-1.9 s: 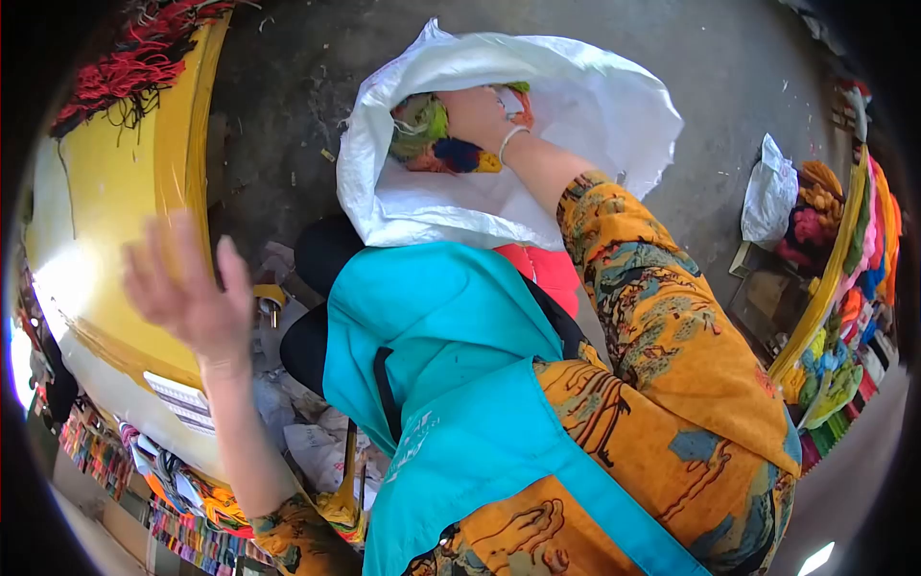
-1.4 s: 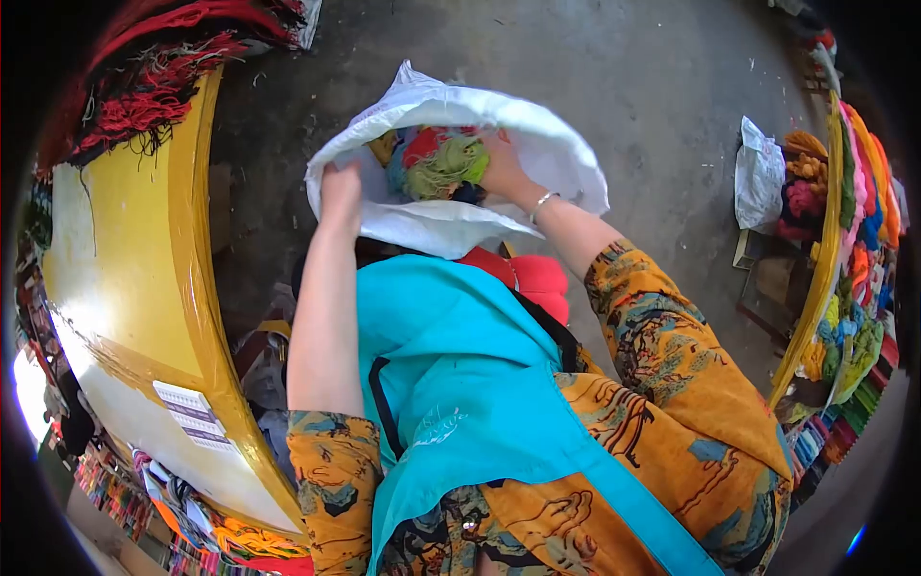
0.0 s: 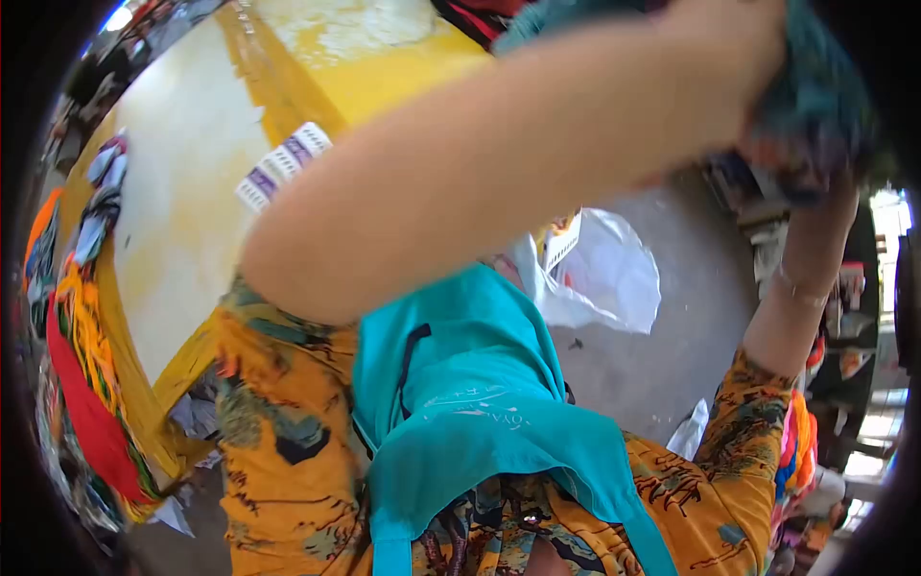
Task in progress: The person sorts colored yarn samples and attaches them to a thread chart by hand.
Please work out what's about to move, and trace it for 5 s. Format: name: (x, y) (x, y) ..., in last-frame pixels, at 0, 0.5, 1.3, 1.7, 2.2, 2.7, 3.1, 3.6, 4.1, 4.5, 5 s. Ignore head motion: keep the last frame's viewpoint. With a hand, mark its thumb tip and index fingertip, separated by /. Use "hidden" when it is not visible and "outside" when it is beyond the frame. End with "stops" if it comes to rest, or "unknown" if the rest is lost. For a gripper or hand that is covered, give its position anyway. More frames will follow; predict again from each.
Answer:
white woven sack: (593, 271) (593, 271) (593, 271) (593, 271) (591, 248) (600, 255) (591, 237) (574, 223) (568, 232) (536, 232) (536, 232)
multicolored yarn bundle: (799, 94) (381, 96) (156, 257) (163, 262) (162, 267) (162, 267) (162, 267) (162, 267) (162, 267) (162, 267) (146, 277)
stack of white and purple thread cards: hidden hidden hidden hidden (558, 258) (558, 258) (562, 259) (567, 260) (572, 261) (592, 236) (384, 132)

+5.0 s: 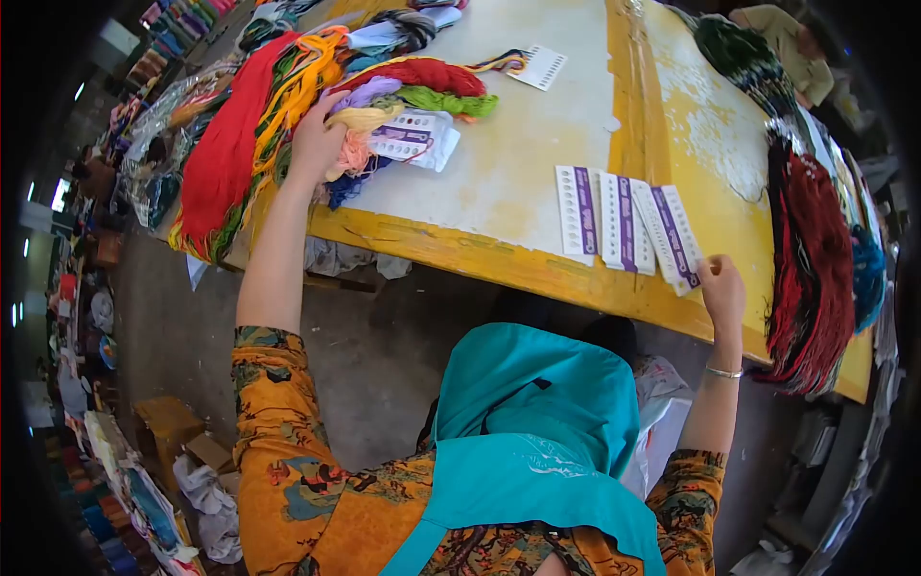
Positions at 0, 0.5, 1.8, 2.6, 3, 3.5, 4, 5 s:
folded white paper: (439, 148) (423, 151) (652, 180) (674, 225) stops
white and purple thread card: (406, 135) (393, 134) (673, 118) (649, 188) (649, 188) (649, 188) (649, 188) (673, 181)
stack of white and purple thread cards: (672, 238) (640, 224) (640, 224) (640, 224) (640, 224) (640, 224) (640, 224) (636, 232)
white and purple thread card: (578, 212) (578, 212) (578, 212) (578, 212) (578, 212) (578, 212) (578, 212) (586, 192)
loose red yarn strand: hidden hidden (536, 149) (476, 193) stops
left hand: (339, 126)/(346, 96) (319, 121)/(332, 93) (435, 156)/(442, 149) (422, 334)/(428, 326) (440, 378)/(440, 379) (450, 326)/(448, 331) (449, 330)/(449, 325) (617, 262)/(619, 221)
right hand: (700, 262)/(705, 261) (414, 124)/(420, 127) (677, 162)/(681, 157) (640, 380)/(634, 384) (606, 404)/(605, 406) (625, 361)/(625, 365) (649, 354)/(648, 354) (688, 205)/(697, 195)

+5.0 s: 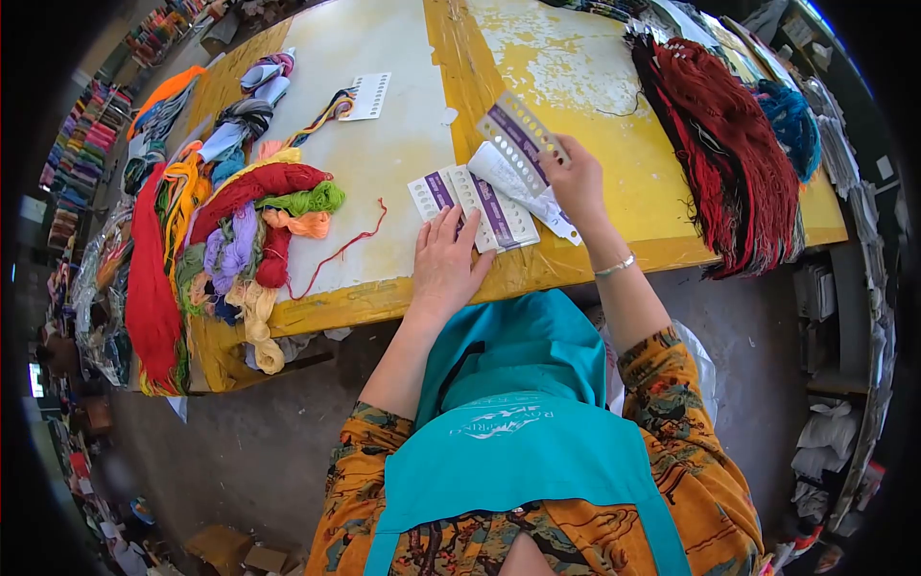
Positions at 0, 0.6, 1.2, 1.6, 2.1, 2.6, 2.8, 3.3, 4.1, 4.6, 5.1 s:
folded white paper: (511, 180) (510, 165) (511, 155) (515, 155) (514, 155) (599, 104) (625, 125) stops
white and purple thread card: (521, 140) (480, 212) (480, 213) (482, 212) (485, 213) (483, 210) (484, 210) (485, 212) (515, 193) stops
white and purple thread card: hidden hidden hidden hidden hidden (554, 176) (554, 176) (550, 175) (588, 159) (611, 162) (577, 182)
white and purple thread card: (561, 223) (561, 223) (561, 223) (561, 223) (561, 223) (561, 223) (561, 223) (561, 223) (561, 223) (561, 223) (566, 192)
white and purple thread card: (436, 197) (427, 193) (429, 193) (430, 191) (430, 190) (430, 190) (430, 190) (430, 190) (439, 208) (446, 199) (453, 212)
left hand: (488, 250)/(472, 211) (464, 233)/(445, 204) (461, 232)/(445, 208) (460, 233)/(448, 211) (462, 236)/(452, 211) (459, 235)/(450, 211) (459, 234)/(449, 209) (459, 232)/(450, 210) (462, 238)/(448, 212) (477, 234)/(471, 210) (535, 241)/(535, 214)
right hand: (537, 158)/(545, 142) (526, 201)/(531, 172) (541, 196)/(538, 180) (543, 197)/(545, 186) (544, 193)/(544, 188) (634, 131)/(634, 131) (606, 170)/(609, 150) (552, 207)/(550, 182) (614, 187)/(609, 166) (634, 194)/(631, 174) (582, 228)/(589, 196)

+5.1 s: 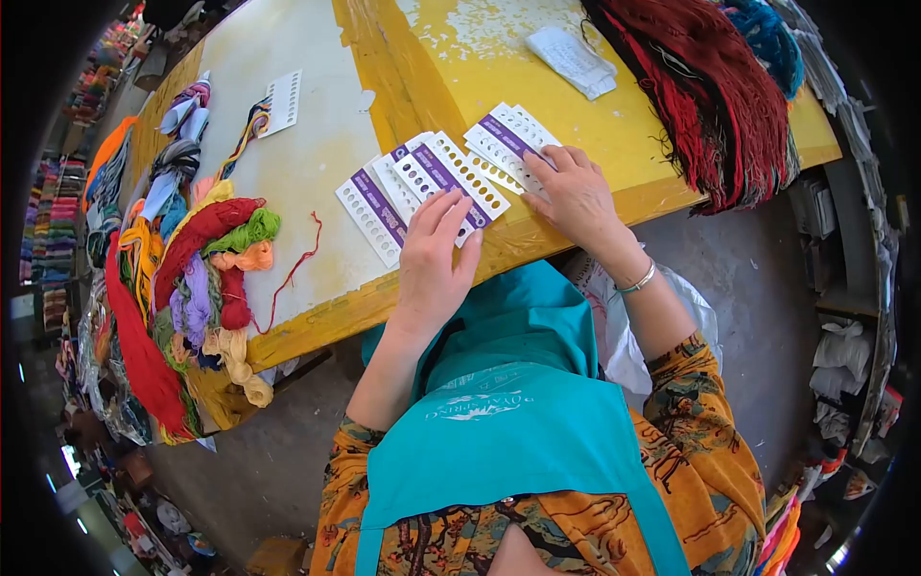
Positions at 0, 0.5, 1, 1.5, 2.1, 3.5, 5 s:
white and purple thread card: (449, 183) (449, 183) (449, 183) (449, 183) (432, 193) (448, 180) hidden
white and purple thread card: (518, 144) (581, 196) (615, 225) (551, 196) (489, 172) (506, 159) (433, 225)
white and purple thread card: (499, 166) (591, 221) (644, 258) (517, 254) (409, 221) (413, 250) hidden
left hand: (473, 233)/(467, 200) (549, 180)/(542, 142) (594, 195)/(603, 147) (517, 150)/(549, 112) (391, 148)/(394, 153) (400, 172)/(411, 162) (359, 210)/(336, 191)
right hand: (533, 196)/(535, 158) (628, 234)/(644, 215) (631, 251)/(628, 234) (548, 221)/(545, 203) (509, 212)/(512, 205) (547, 200)/(542, 183) (438, 211)/(430, 198)

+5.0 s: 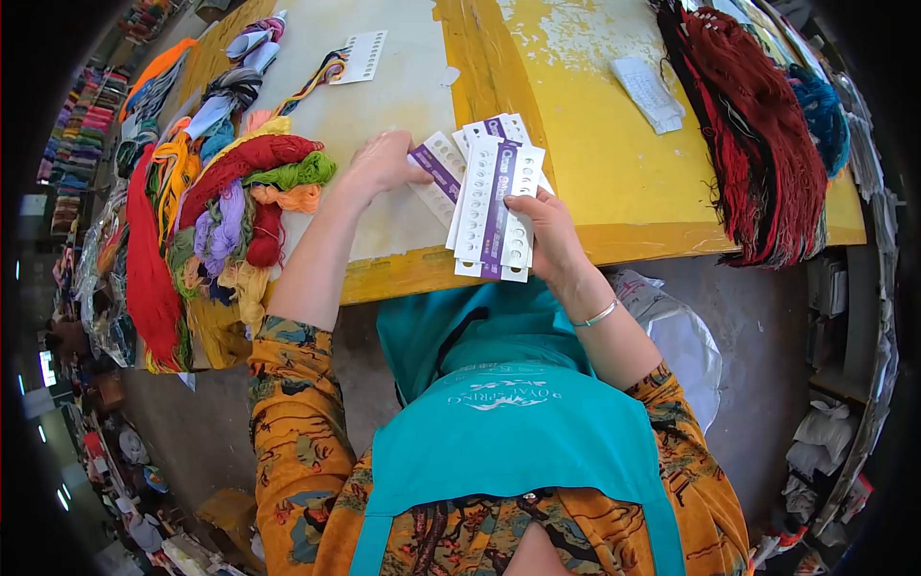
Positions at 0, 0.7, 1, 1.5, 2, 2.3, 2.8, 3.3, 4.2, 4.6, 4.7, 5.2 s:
white and purple thread card: (499, 209) (462, 189) (459, 206) (479, 219) (484, 209) (492, 202) (492, 203) (496, 203) (509, 200) (529, 197) (534, 197) (506, 207)
left hand: (424, 177)/(404, 153) (461, 270)/(462, 240) (405, 219)/(424, 210) (419, 211)/(420, 210) (422, 201)/(438, 208) (414, 186)/(405, 180) (435, 199)/(434, 212) (449, 211)/(449, 208) (462, 207)/(464, 213) (454, 202)/(460, 208) (427, 201)/(431, 201) (397, 204)/(407, 193)
right hand: (509, 197)/(503, 182) (479, 177)/(469, 159) (473, 195)/(462, 175) (488, 208)/(483, 185) (498, 202)/(492, 193) (508, 196)/(500, 188) (508, 196)/(500, 187) (512, 195)/(505, 186) (522, 192)/(515, 181) unknown

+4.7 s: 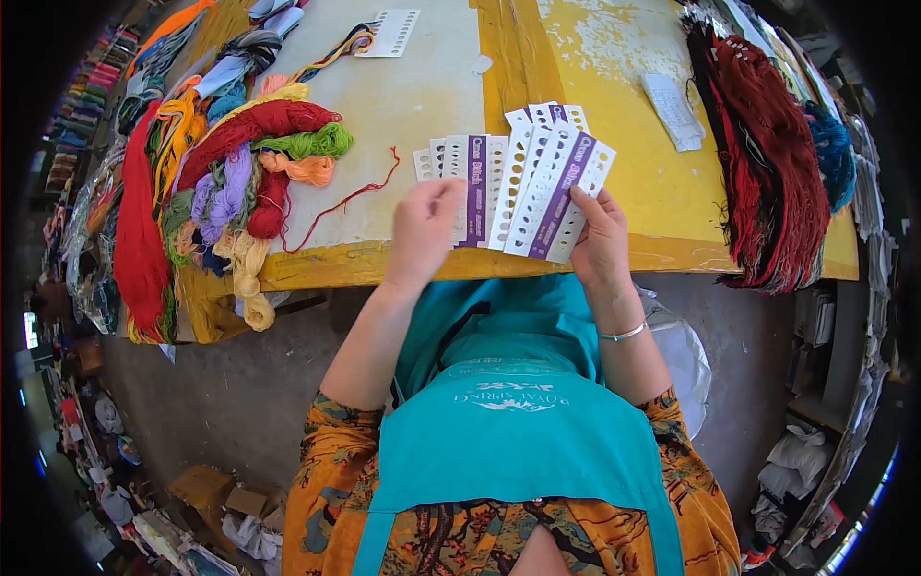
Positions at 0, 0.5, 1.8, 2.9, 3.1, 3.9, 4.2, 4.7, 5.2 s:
white and purple thread card: (563, 197) (532, 204) (544, 195) (569, 141) (569, 146) (577, 148) (626, 172) (616, 202) (611, 203)
left hand: (454, 187)/(456, 188) (421, 186)/(430, 177) (491, 186)/(485, 198) (483, 184)/(486, 192) (461, 179)/(462, 189) (563, 121)/(556, 126) (613, 132)/(605, 142) (581, 169)/(575, 180) (507, 152)/(498, 151)
right hand: (580, 188)/(574, 176) (546, 192)/(529, 178) (562, 187)/(552, 176) (556, 180)/(546, 181) (581, 165)/(583, 156) (574, 170)/(598, 143) (639, 172)/(632, 163) (630, 205)/(617, 196) (625, 204)/(611, 193)

